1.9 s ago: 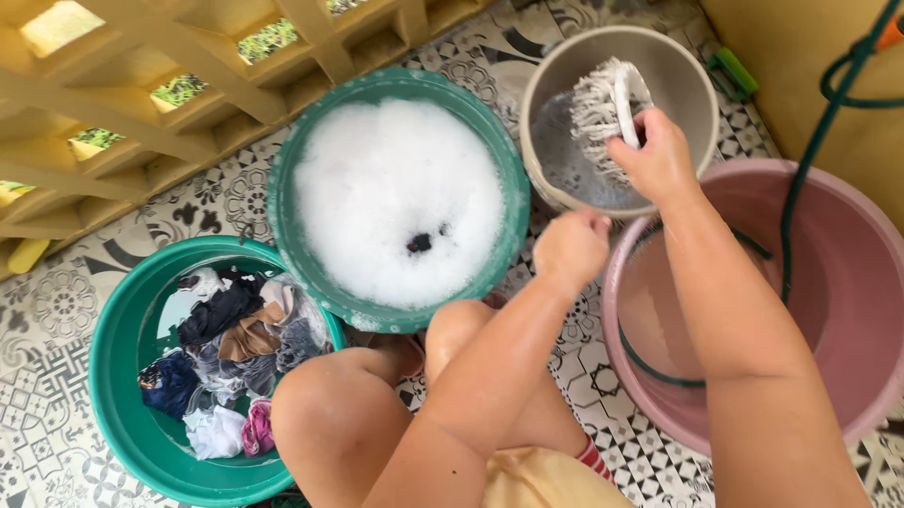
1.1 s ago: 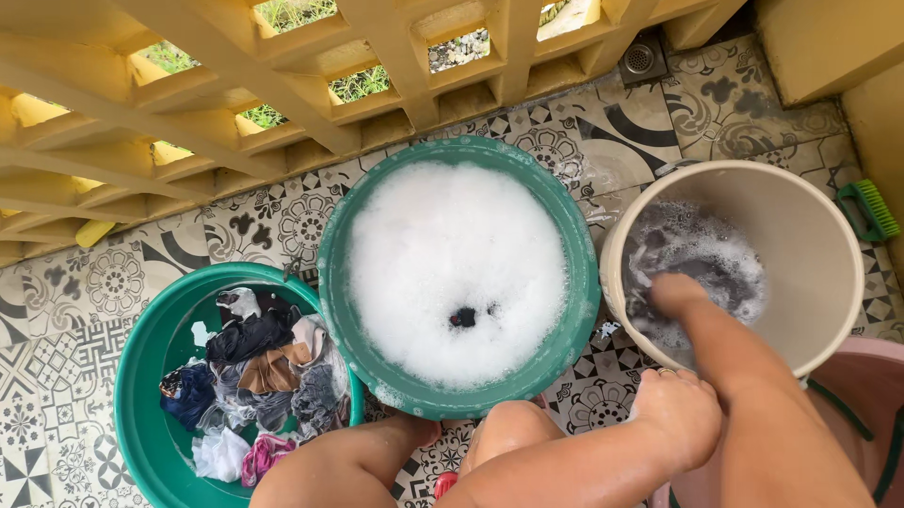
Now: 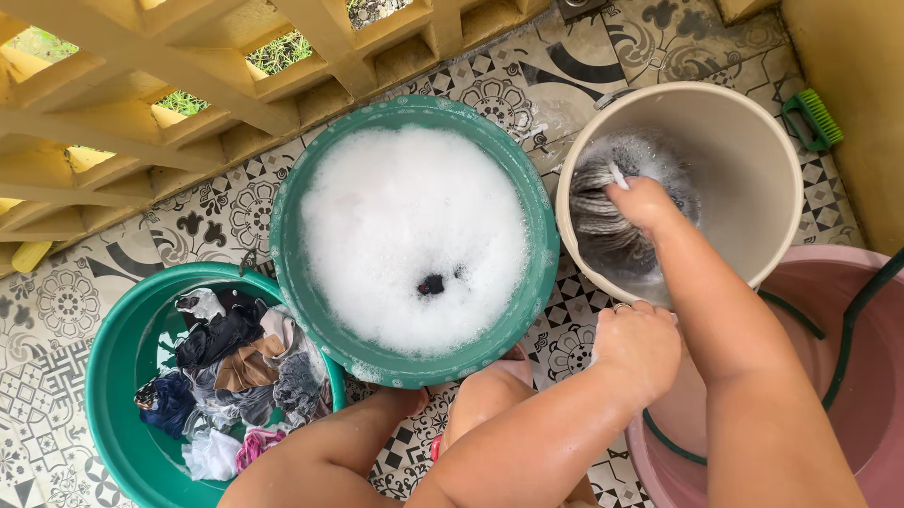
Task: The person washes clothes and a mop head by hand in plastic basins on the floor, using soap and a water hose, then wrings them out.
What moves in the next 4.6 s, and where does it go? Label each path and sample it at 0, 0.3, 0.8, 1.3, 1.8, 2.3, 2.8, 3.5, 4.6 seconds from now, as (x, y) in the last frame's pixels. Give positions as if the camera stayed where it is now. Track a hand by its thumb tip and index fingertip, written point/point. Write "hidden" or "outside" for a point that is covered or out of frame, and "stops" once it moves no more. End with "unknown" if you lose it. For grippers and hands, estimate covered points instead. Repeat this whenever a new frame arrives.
white string mop head: (610, 202) (649, 198) (645, 202) (638, 216) (621, 215) (739, 184) (744, 186) (631, 222) (637, 210)
left hand: (654, 356)/(652, 324) (662, 368)/(660, 336) (665, 382)/(665, 347) (655, 372)/(651, 341) (659, 371)/(657, 339) (686, 386)/(686, 355) (687, 393)/(689, 361) (676, 393)/(676, 366) (687, 377)/(681, 351)
right hand: (608, 194)/(617, 198) (667, 215)/(680, 211) (655, 198)/(662, 207) (595, 240)/(601, 235) (630, 222)/(643, 215) (778, 189)/(785, 199) (780, 189)/(782, 196) (616, 261)/(621, 250) (600, 229)/(617, 230)

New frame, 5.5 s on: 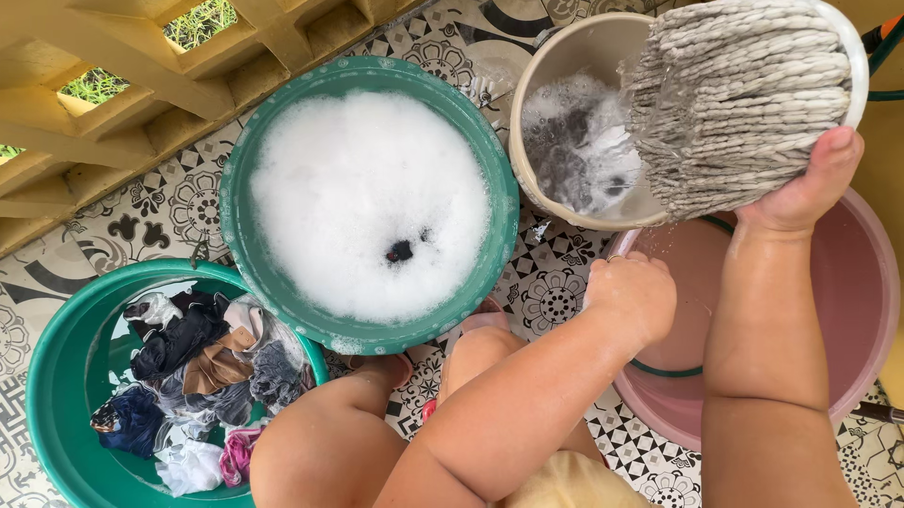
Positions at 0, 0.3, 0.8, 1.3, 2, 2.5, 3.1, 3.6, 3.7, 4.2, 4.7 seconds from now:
white string mop head: (749, 106) (742, 95) (608, 124) (563, 150) stops
black sock: (400, 251) (400, 251) (400, 251) (400, 251) (425, 241) (332, 230) (375, 260) (356, 216) (357, 224) (356, 197) (342, 202)
left hand: (645, 303)/(642, 278) (647, 301)/(644, 278) (641, 305)/(641, 280) (639, 336)/(630, 310) (562, 306)/(548, 295) (384, 264)/(365, 247) (392, 267)/(374, 231) (376, 210)/(363, 193) (374, 215)/(359, 194) (346, 197)/(358, 190) (361, 191)/(361, 168)
right hand: (838, 139)/(794, 85) (850, 116)/(812, 65) (625, 106)/(628, 122) (480, 190)/(472, 177) (421, 252)/(428, 254) (363, 217)/(349, 182) (384, 268)/(353, 244) (378, 241)/(385, 212) (387, 226)/(396, 212) (387, 245)/(393, 233) (374, 205)/(367, 196)

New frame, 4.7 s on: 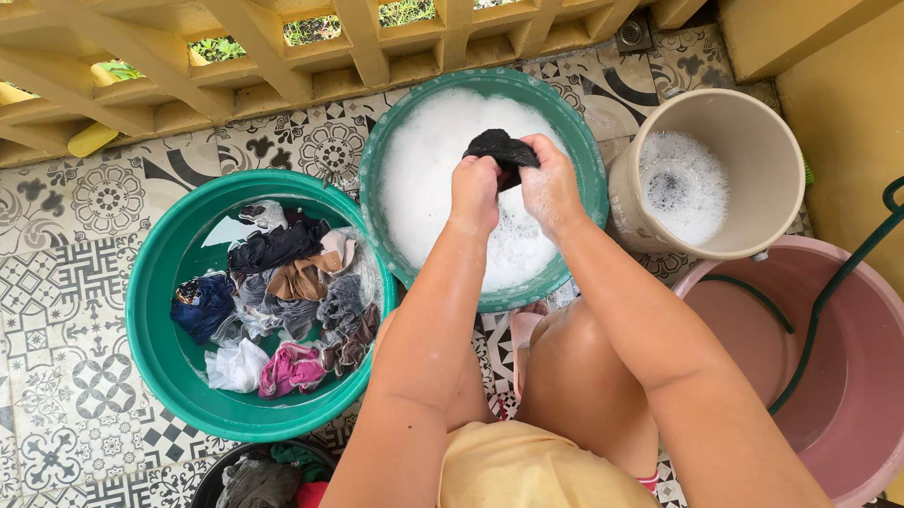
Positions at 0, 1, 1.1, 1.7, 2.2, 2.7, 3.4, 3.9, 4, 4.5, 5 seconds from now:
black sock: (501, 151) (501, 150) (507, 149) (533, 149) (521, 178) (518, 174) (511, 198) (531, 158) (509, 164) (523, 191) (538, 195)
left hand: (498, 157)/(505, 140) (504, 146)/(514, 155) (511, 147)/(518, 159) (516, 132)/(543, 137) (519, 166)/(530, 164) (491, 147)/(511, 151) (490, 171)/(504, 175) (475, 150)/(498, 144) (475, 153)/(487, 154) (501, 147)/(515, 162) (512, 164)/(519, 174)
right hand: (512, 168)/(508, 159) (520, 174)/(516, 160) (525, 167)/(523, 155) (550, 158)/(563, 121) (512, 134)/(529, 165) (534, 157)/(541, 149) (489, 159)/(511, 186) (538, 128)/(552, 136) (497, 158)/(517, 167) (515, 142)/(519, 159) (526, 149)/(531, 163)

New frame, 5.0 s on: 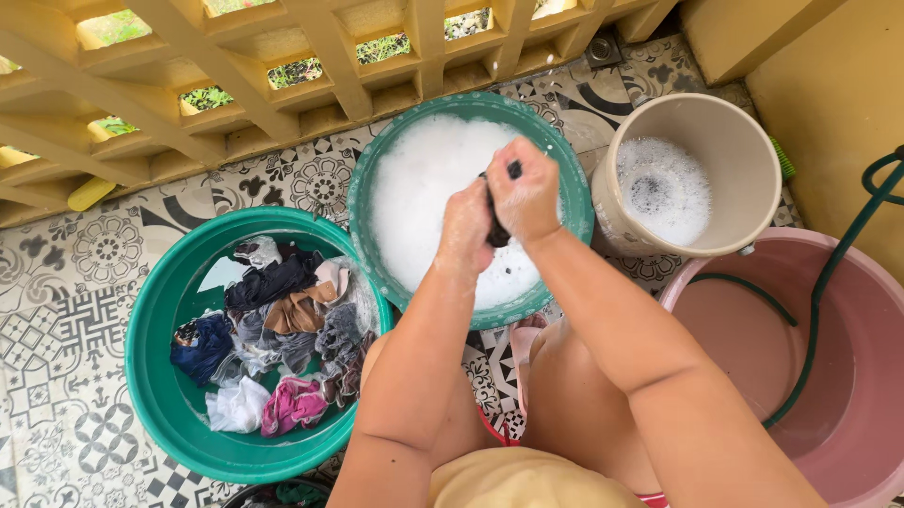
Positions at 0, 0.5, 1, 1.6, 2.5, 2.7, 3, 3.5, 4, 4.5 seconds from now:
black sock: (499, 205) (478, 196) (486, 212) (445, 198) (471, 225) (437, 218) (458, 169) (424, 181) (454, 149) (457, 156)
left hand: (482, 176)/(490, 184) (454, 169)/(474, 172) (457, 181)/(481, 180) (412, 181)/(424, 179) (440, 255)/(431, 253) (427, 207)/(428, 215) (417, 168)/(428, 168) (417, 166)/(436, 166) (420, 145)/(449, 145) (445, 166)/(431, 159)
right hand: (488, 161)/(495, 173) (481, 136)/(488, 157) (455, 150)/(473, 173) (464, 177)/(484, 173) (482, 227)/(489, 222) (480, 229)/(486, 225) (489, 158)/(481, 152) (423, 147)/(433, 168) (472, 110)/(491, 113) (465, 149)/(470, 139)

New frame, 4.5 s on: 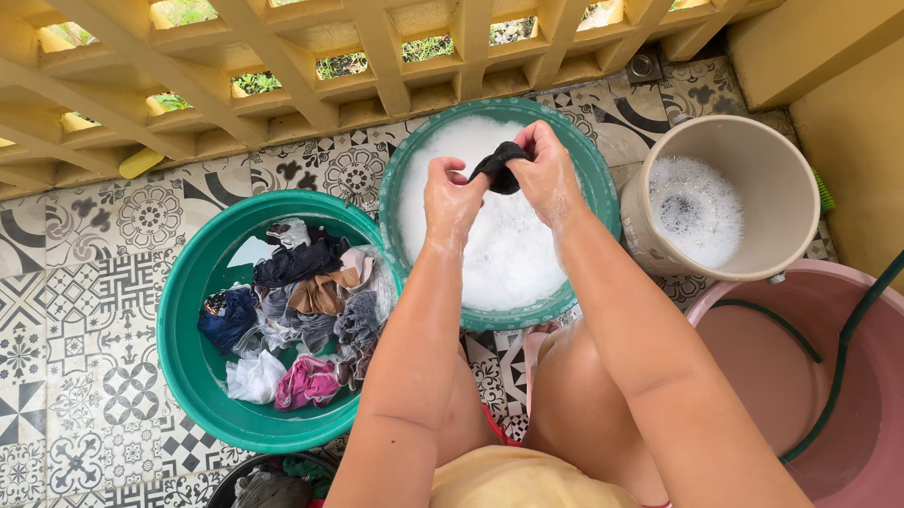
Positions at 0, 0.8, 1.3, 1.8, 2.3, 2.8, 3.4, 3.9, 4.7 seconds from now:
black sock: (500, 167) (497, 185) (500, 191) (492, 180) (504, 160) (522, 172) (499, 168) (525, 169) (525, 175)
left hand: (488, 175)/(475, 167) (488, 180)/(482, 171) (492, 185)/(476, 178) (481, 183)/(468, 164) (498, 190)/(504, 180) (508, 186)/(515, 149) (486, 162)/(485, 150) (493, 160)/(507, 149) (522, 187)/(514, 158)
right hand: (509, 161)/(515, 152) (511, 189)/(510, 174) (511, 188)/(510, 174) (511, 177)/(509, 171) (534, 148)/(519, 138) (535, 149)/(529, 144) (531, 159)/(518, 155) (540, 161)/(555, 132) (544, 155)/(551, 141)

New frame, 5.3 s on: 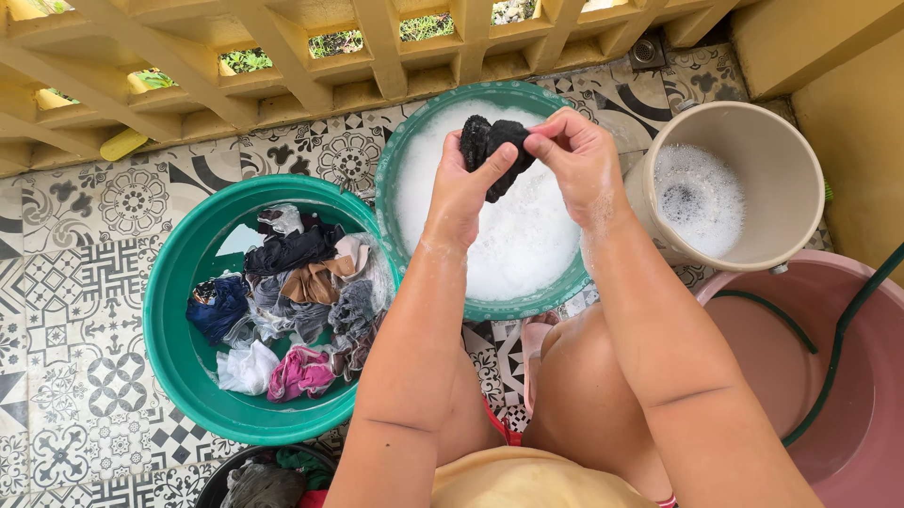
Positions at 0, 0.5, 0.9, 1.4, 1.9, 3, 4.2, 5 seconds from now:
black sock: (494, 151) (505, 155) (500, 159) (493, 159) (532, 176) (485, 172) (504, 198) (502, 187)
left hand: (507, 150)/(484, 133) (505, 159)/(482, 129) (500, 148)/(484, 130) (498, 147)/(466, 128) (526, 182)/(506, 127) (478, 150)/(483, 156) (493, 153)/(512, 170) (503, 153)/(522, 160)
right hand: (531, 139)/(535, 135) (549, 140)/(553, 135) (542, 144)/(542, 142) (536, 141)/(543, 134) (572, 120)/(570, 126) (480, 182)/(502, 174) (487, 205)/(500, 209) (475, 194)/(499, 210)

